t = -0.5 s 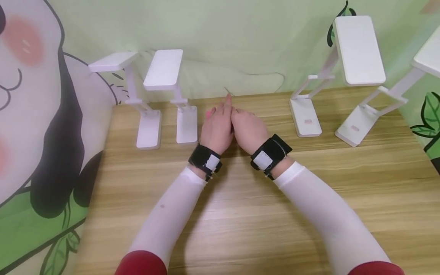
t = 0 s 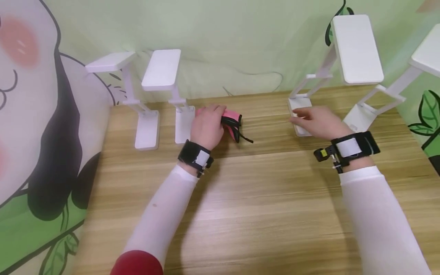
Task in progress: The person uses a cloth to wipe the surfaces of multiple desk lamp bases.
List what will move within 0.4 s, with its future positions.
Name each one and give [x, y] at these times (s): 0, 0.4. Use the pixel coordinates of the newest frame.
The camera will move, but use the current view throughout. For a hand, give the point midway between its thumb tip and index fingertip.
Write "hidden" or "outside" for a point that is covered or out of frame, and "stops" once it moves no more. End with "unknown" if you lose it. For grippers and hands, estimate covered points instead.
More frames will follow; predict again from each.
right hand: [281, 116] [312, 92]

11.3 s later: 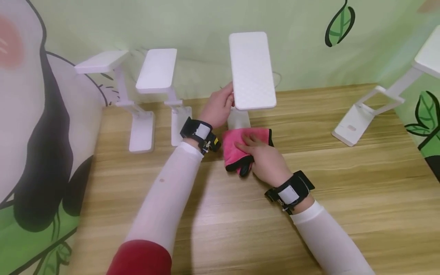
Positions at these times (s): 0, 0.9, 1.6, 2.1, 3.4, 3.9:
pink cloth with black trim: [245, 147] [250, 144] [250, 143] [256, 136] [240, 127] [236, 126]
white folding desk lamp: [249, 91] [230, 88] [224, 87] stops
left hand: [236, 95] [219, 95] [215, 88] [225, 119] [232, 126] [229, 125]
right hand: [241, 148] [245, 142] [254, 138] [260, 126] [361, 124] [367, 106]

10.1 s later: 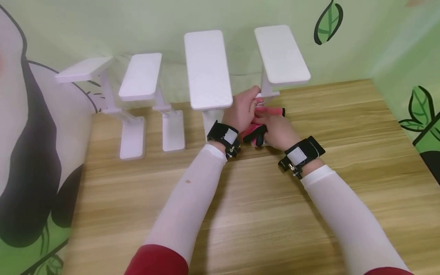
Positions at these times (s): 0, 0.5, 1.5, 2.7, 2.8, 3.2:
pink cloth with black trim: [261, 125] [266, 139] [265, 135] [265, 142] [267, 147] [261, 131]
right hand: [252, 126] [261, 141] [261, 139] [262, 144] [263, 149] [256, 133]

